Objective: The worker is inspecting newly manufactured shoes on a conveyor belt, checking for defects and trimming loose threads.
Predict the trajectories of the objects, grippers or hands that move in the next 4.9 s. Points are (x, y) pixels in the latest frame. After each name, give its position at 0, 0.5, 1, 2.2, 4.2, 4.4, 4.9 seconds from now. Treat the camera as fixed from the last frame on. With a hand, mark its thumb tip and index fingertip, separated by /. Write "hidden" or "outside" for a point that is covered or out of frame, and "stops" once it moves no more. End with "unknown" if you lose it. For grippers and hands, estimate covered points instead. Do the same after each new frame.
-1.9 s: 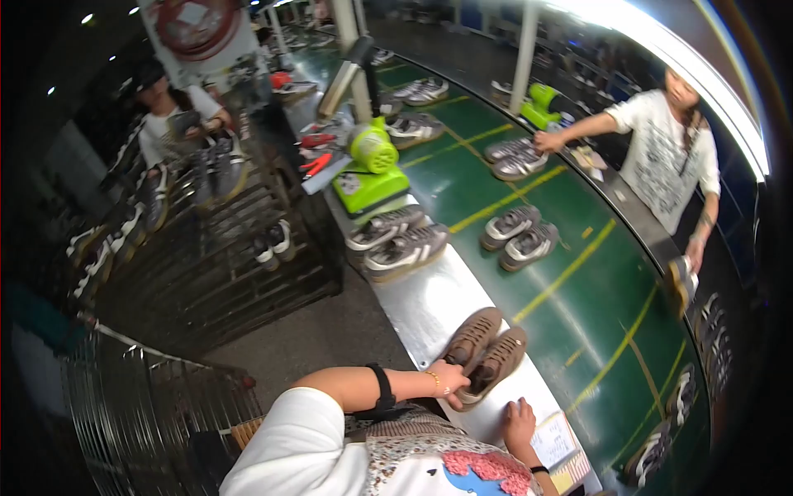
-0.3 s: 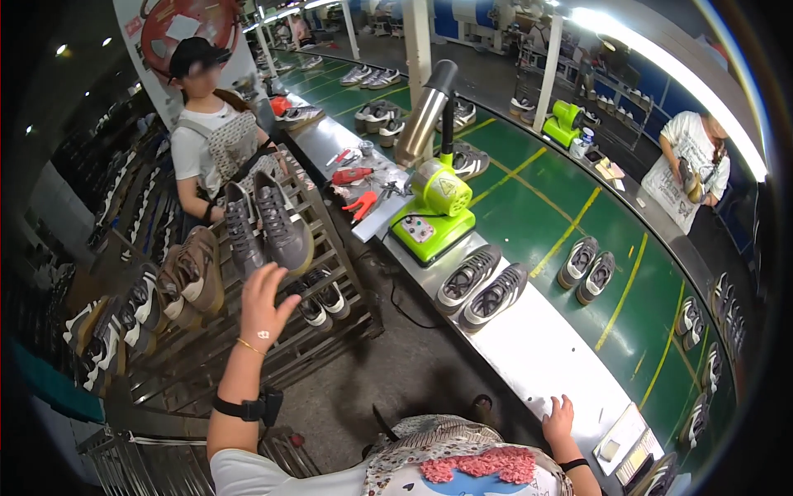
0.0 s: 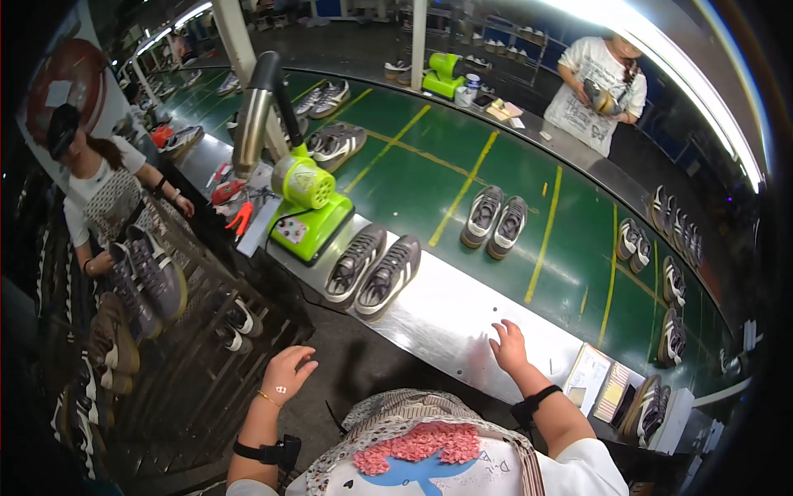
grey sneaker with white stripes: (482, 216) (488, 216) (466, 294) (429, 281) stops
grey sneaker with white stripes: (507, 226) (517, 220) (503, 291) (483, 317) (552, 366) (541, 369) (499, 373)
left hand: (316, 366)/(311, 352) (366, 401)/(358, 389) (409, 354)/(407, 339) (442, 295)/(448, 266) (532, 298)/(537, 300) (518, 298)/(527, 300) (481, 314)/(487, 321)
right hand: (493, 343)/(496, 326) (477, 253)/(483, 234) (460, 343)/(468, 336) (480, 359)/(483, 341) (576, 404)/(576, 401) (554, 412)/(548, 411) (491, 414)/(483, 409)

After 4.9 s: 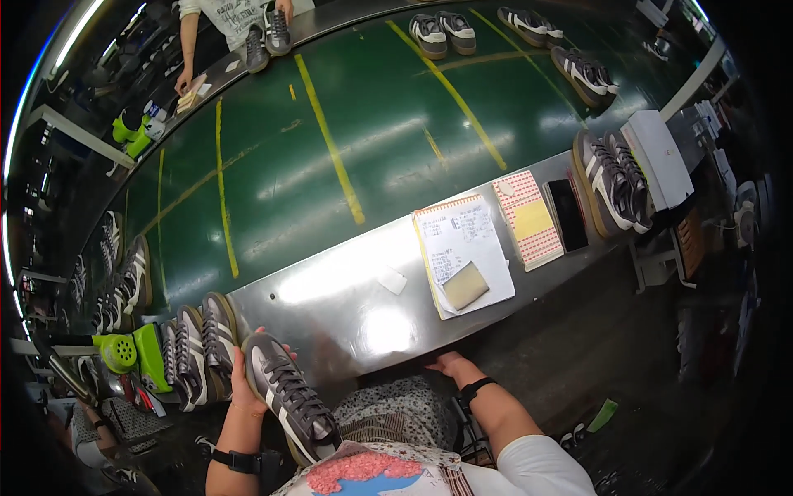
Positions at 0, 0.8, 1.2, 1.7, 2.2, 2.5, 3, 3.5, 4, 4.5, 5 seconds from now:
grey sneaker with white stripes: (290, 397) (260, 370) (252, 389) (217, 416) (201, 428) (192, 430) (174, 436) (174, 435) (177, 435) (181, 431) (188, 424)
black thread snips on a cord: hidden hidden (560, 367) hidden hidden (72, 362) (140, 426) (143, 426) (103, 420) (159, 391) (147, 383)
left hand: (234, 345)/(262, 330) (229, 334)/(250, 325) (205, 332)/(234, 322) (150, 347)/(181, 324) (130, 361)/(151, 334) (126, 371)/(145, 340) (111, 390)/(131, 348) (111, 391)/(133, 349) (113, 390)/(134, 347) (116, 385)/(137, 343) (155, 403)/(139, 380)
right hand: (431, 342)/(421, 343) (463, 300)/(455, 286) (581, 359)/(576, 360) unknown

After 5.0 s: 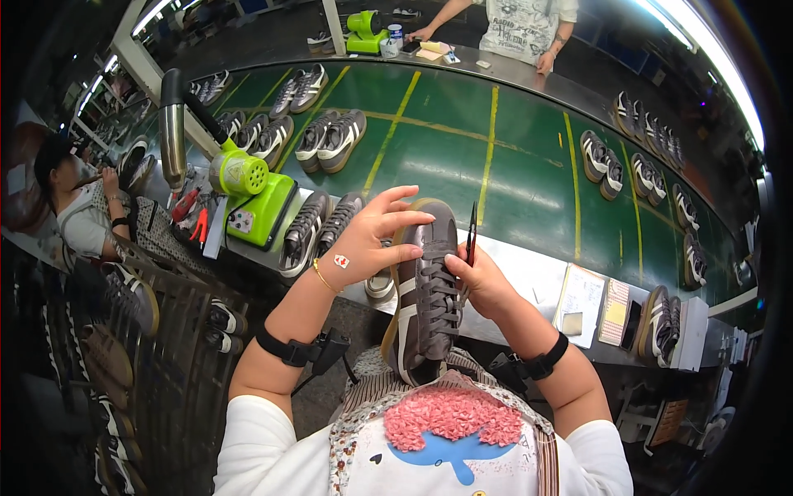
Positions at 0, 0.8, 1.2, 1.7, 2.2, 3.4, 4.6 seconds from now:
grey sneaker with white stripes: (379, 283) (379, 283) (379, 283) (379, 283) (379, 283) (393, 239) (403, 258)
grey sneaker with white stripes: (425, 293) (421, 290) (425, 291) (425, 293) (419, 285) (462, 248) (445, 261)
black thread snips on a cord: (471, 238) (472, 238) (461, 246) (459, 242) (517, 264) stops
left hand: (416, 255)/(426, 226) (414, 239)/(415, 234) (418, 239)/(419, 235) (421, 242)/(422, 238) (413, 233)/(412, 230) (377, 270)/(382, 253) (389, 262)/(388, 253)
right hand: (448, 256)/(460, 257) (471, 253)/(479, 243) (463, 258)/(469, 242) (461, 256)/(467, 239) (513, 269)/(521, 259) (462, 274)/(452, 269) (460, 279)/(466, 269)

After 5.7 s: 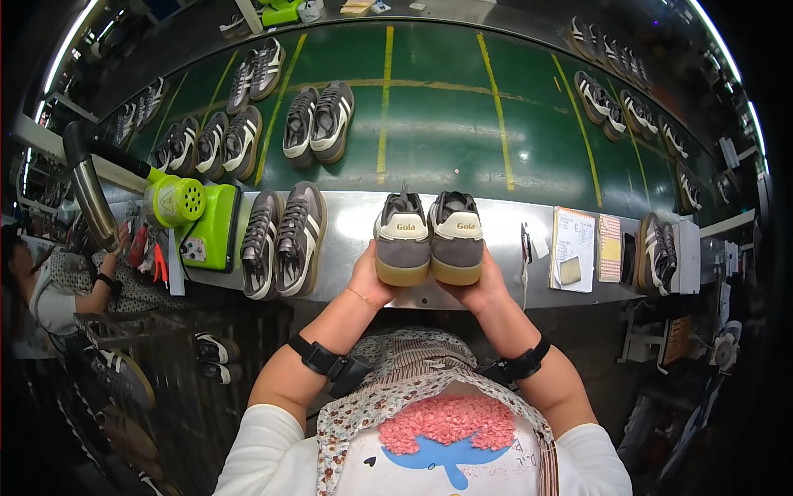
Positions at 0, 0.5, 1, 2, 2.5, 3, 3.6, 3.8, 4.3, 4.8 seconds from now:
grey sneaker with white stripes: (401, 238) (404, 236) (401, 235) (512, 146) (569, 114) stops
grey sneaker with white stripes: (456, 238) (459, 236) (443, 235) (545, 143) (593, 131) stops
grey sneaker with white stripes: (301, 125) (301, 125) (301, 125) (301, 125) (301, 125) (308, 121) (371, 223) (375, 227) (388, 237) (398, 236)
grey sneaker with white stripes: (332, 122) (332, 122) (332, 122) (332, 122) (332, 122) (324, 103) (409, 217) (415, 225) (446, 232) (450, 237)
left hand: (385, 235)/(407, 230) (377, 233)/(404, 227) (387, 265)/(381, 244) (354, 267)/(353, 262) (333, 279)/(335, 275) (277, 266)/(281, 259) (391, 271)/(363, 231) (381, 269)/(356, 234) (379, 266)/(385, 255) (386, 257)/(400, 250)
right hand: (480, 233)/(453, 231) (479, 234)/(454, 229) (461, 261)/(463, 248) (540, 188)/(549, 169) (410, 194)/(405, 166) (335, 170)/(345, 155) (436, 271)/(444, 251) (433, 265)/(441, 235) (451, 263)/(446, 249) (451, 263)/(443, 253)

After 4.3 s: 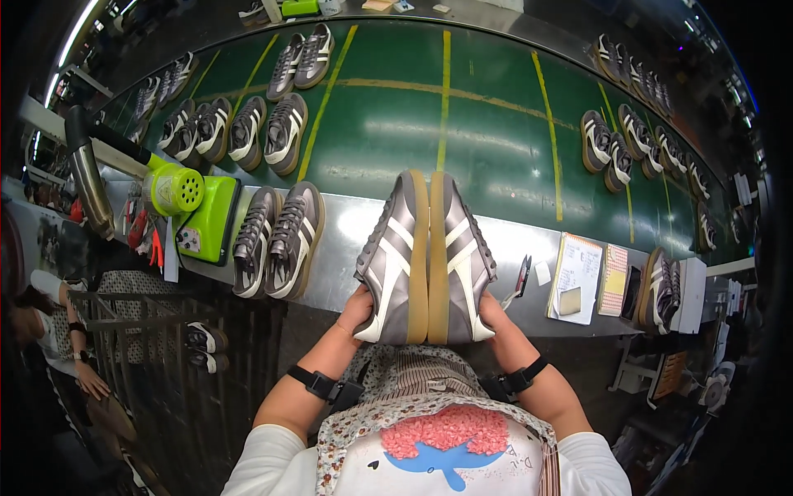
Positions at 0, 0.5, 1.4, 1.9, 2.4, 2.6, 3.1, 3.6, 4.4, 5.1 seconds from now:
left hand: (381, 285)/(389, 274) (389, 277)/(406, 272) (387, 288)/(377, 258) (385, 288)/(374, 259) (388, 288)/(378, 259) (393, 288)/(382, 258) (394, 282)/(387, 260) (384, 269)/(387, 261) (371, 249)/(399, 251) unknown
right hand: (459, 292)/(456, 275) (460, 293)/(452, 280) (555, 299)/(576, 286) (543, 311)/(566, 302) (481, 295)/(491, 267) (484, 297)/(489, 265) (496, 291)/(499, 276) (485, 276)/(482, 265) (496, 260)/(482, 258) unknown

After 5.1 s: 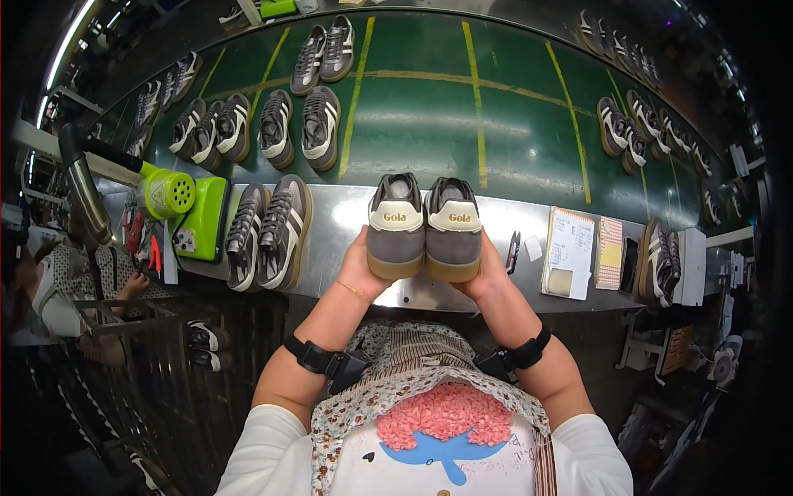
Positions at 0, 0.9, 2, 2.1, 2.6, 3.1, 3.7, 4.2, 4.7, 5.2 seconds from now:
grey sneaker with white stripes: hidden (403, 227) (564, 99) stops
grey sneaker with white stripes: hidden (445, 217) (588, 112) stops
grey sneaker with white stripes: (276, 128) (276, 128) (276, 128) (276, 128) (278, 127) (354, 212) (353, 226) (366, 230) (362, 224) (362, 210)
grey sneaker with white stripes: (320, 128) (320, 128) (320, 128) (308, 110) (328, 119) (409, 220) (434, 223) (437, 224) (437, 220) (436, 207)

